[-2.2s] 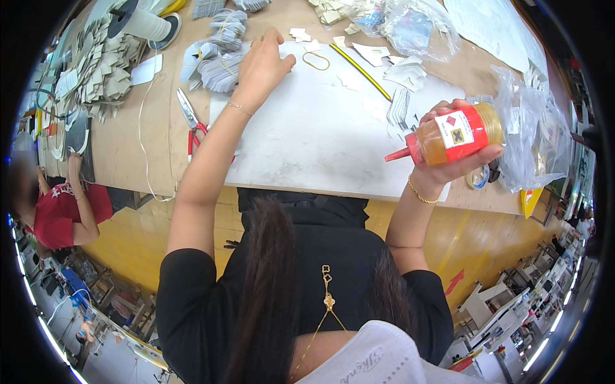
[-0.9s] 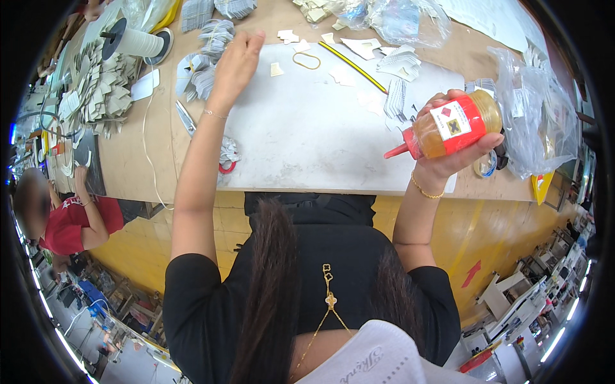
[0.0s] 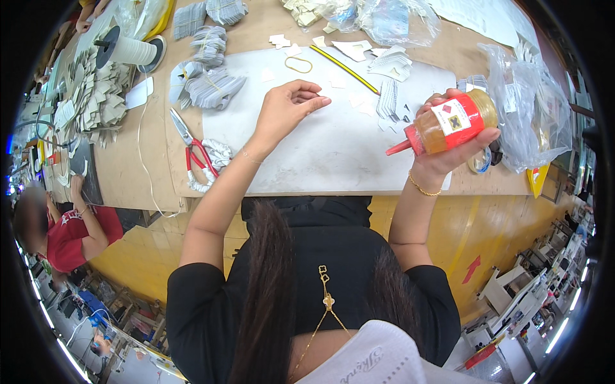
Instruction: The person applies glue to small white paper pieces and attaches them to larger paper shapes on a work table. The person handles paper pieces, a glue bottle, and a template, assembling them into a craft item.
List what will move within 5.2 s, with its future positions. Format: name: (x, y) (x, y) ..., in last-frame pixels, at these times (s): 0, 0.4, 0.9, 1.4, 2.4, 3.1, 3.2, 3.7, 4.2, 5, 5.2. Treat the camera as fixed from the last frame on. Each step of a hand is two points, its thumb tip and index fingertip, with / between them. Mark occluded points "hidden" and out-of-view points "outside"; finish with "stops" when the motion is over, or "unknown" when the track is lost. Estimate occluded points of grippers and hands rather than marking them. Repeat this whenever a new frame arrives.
glue bottle with red nozzle: (452, 123) (459, 121) (470, 127) (511, 148) (430, 94) (433, 113) (446, 118) (452, 107) (435, 102) (434, 92) (432, 100)
small white paper piece: (321, 97) (329, 109) (332, 115) (342, 126) (356, 146) (353, 137) (351, 133) (352, 130) stops
left hand: (322, 98)/(317, 95) (326, 112)/(326, 98) (330, 118)/(331, 111) (336, 122)/(339, 118) (349, 144)/(353, 137) (340, 134)/(345, 127) (338, 130)/(341, 124) (343, 135)/(336, 132) (340, 136)/(334, 134) (342, 136)/(342, 127) (339, 132)/(341, 126)
right hand: (501, 139)/(450, 92) (508, 138)/(458, 89) (515, 149)/(473, 97) (542, 180)/(516, 118) (489, 116)/(438, 49) (494, 137)/(423, 71) (512, 133)/(438, 71) (515, 151)/(461, 62) (489, 137)/(439, 56) (491, 127)/(448, 46) (490, 132)/(440, 52)

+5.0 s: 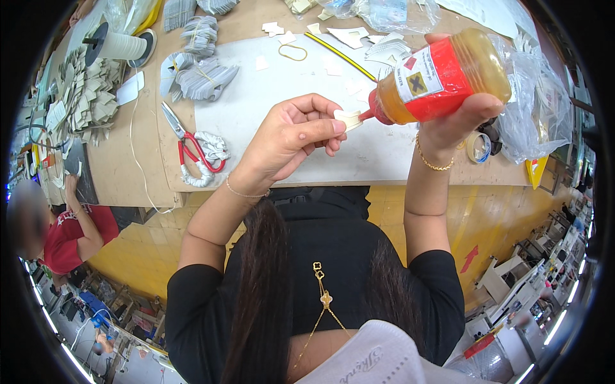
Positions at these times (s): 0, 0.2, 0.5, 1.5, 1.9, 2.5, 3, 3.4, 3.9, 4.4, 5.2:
glue bottle with red nozzle: (437, 79) (434, 86) (456, 91) (430, 99) (446, 106) (438, 104) (419, 117) (395, 123) (425, 112) (426, 111) (458, 117)
small white paper piece: (348, 119) (346, 115) (340, 111) (339, 114) (331, 110) (319, 118) (315, 120) (307, 123) (262, 91) (259, 91) (266, 84)
left hand: (339, 124)/(339, 115) (336, 121)/(337, 114) (333, 116)/(337, 110) (339, 117)/(340, 115) (333, 113)/(331, 111) (324, 110)/(322, 110) (329, 106)/(318, 106) (334, 104)/(320, 109) (276, 91)/(268, 86) (273, 89)/(265, 81) (327, 76)/(323, 71)
right hand: (498, 117)/(450, 32) (497, 122)/(442, 38) (521, 125)/(456, 47) (491, 154)/(438, 52) (510, 122)/(437, 60) (500, 150)/(447, 59) (459, 186)/(433, 63) (422, 187)/(403, 73) (480, 140)/(427, 75) (481, 140)/(427, 74) (510, 141)/(459, 83)

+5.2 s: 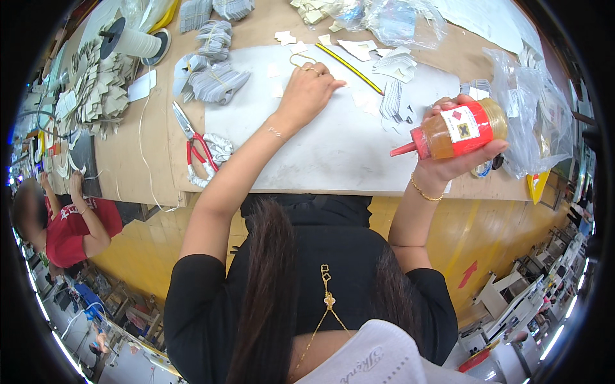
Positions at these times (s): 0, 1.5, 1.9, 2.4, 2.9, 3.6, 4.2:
glue bottle with red nozzle: (459, 131) (434, 98) (447, 118) (447, 118) (434, 107) (438, 102) (421, 123)
small white paper piece: (340, 85) (359, 125) (353, 123) (350, 119) (351, 122) stops
left hand: (335, 87)/(331, 82) (355, 125)/(355, 119) (348, 117)/(351, 112) (343, 119)/(340, 116) (346, 122)/(342, 124) stops
right hand: (509, 154)/(461, 97) (474, 129)/(442, 58) (504, 142)/(448, 76) (499, 163)/(457, 78) (482, 152)/(444, 65) (489, 135)/(452, 65) (473, 157)/(431, 80)

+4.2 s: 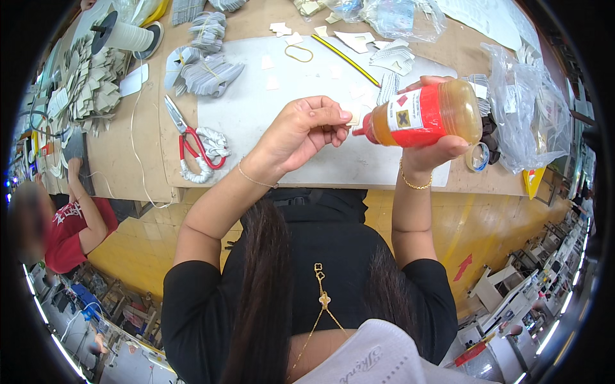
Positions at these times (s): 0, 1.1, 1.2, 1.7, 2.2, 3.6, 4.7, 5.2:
glue bottle with red nozzle: (422, 116) (427, 106) (424, 106) (444, 117) (433, 118) (457, 119) (469, 128) (471, 128)
small white paper piece: (353, 116) (347, 114) (346, 114) (335, 109) (345, 123) (338, 121) (294, 70) (294, 70)
left hand: (344, 113)/(338, 118) (341, 112)/(329, 116) (341, 112)/(329, 116) (332, 109)/(330, 106) (340, 121)/(341, 118) (335, 114)/(334, 113) (289, 51)/(280, 57) (282, 50)/(282, 42)
right hand: (475, 151)/(431, 72) (471, 153)/(438, 66) (464, 155)/(433, 66) (497, 154)/(448, 80) (484, 159)/(441, 78) (507, 130)/(450, 82) (515, 141)/(469, 96) (514, 142)/(472, 95)

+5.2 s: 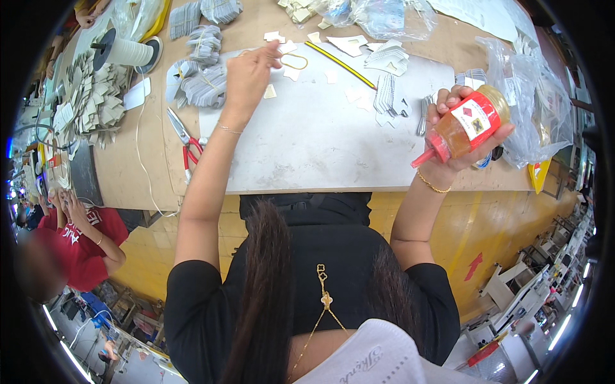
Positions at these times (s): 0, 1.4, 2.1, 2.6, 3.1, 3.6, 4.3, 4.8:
glue bottle with red nozzle: (468, 125) (465, 124) (463, 123) (460, 120) (460, 122) (464, 126) (455, 160) (467, 157)
small white paper piece: (291, 74) (291, 78) (242, 74) (247, 100) stops
left hand: (277, 59)/(277, 50) (282, 77)/(283, 73) (243, 80)/(242, 75) (248, 112)/(244, 109) (248, 102)/(238, 92) (248, 100)/(243, 77) (269, 110)/(262, 89) (337, 151)/(340, 118)
right hand: (513, 135)/(466, 91) (511, 133)/(461, 90) (510, 135)/(461, 91) (510, 133)/(456, 87) (509, 135)/(456, 89) (512, 140)/(463, 94) (455, 137)/(470, 138) (402, 98)/(412, 96)

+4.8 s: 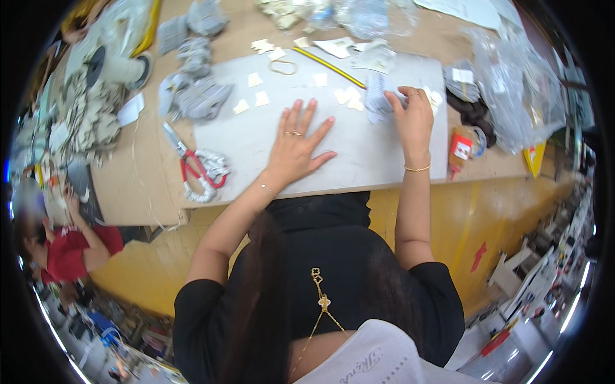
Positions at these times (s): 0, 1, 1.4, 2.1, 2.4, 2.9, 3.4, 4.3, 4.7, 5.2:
small white paper piece: (261, 99) (261, 99) (269, 108) (287, 117) stops
larger white paper shape with cutout: (432, 98) (414, 102) (405, 106) (335, 116) (311, 119) (295, 122) stops
left hand: (332, 153)/(332, 120) (259, 111)/(258, 94) (268, 127)/(261, 114) (295, 133)/(286, 112) (276, 128)/(270, 119) (279, 129)/(275, 130) stops
right hand: (392, 95)/(401, 92) (423, 98)/(430, 84) (407, 104)/(409, 94) (344, 112)/(346, 101) (320, 114)/(322, 105) (304, 118)/(307, 112) (306, 117)/(310, 101) stops

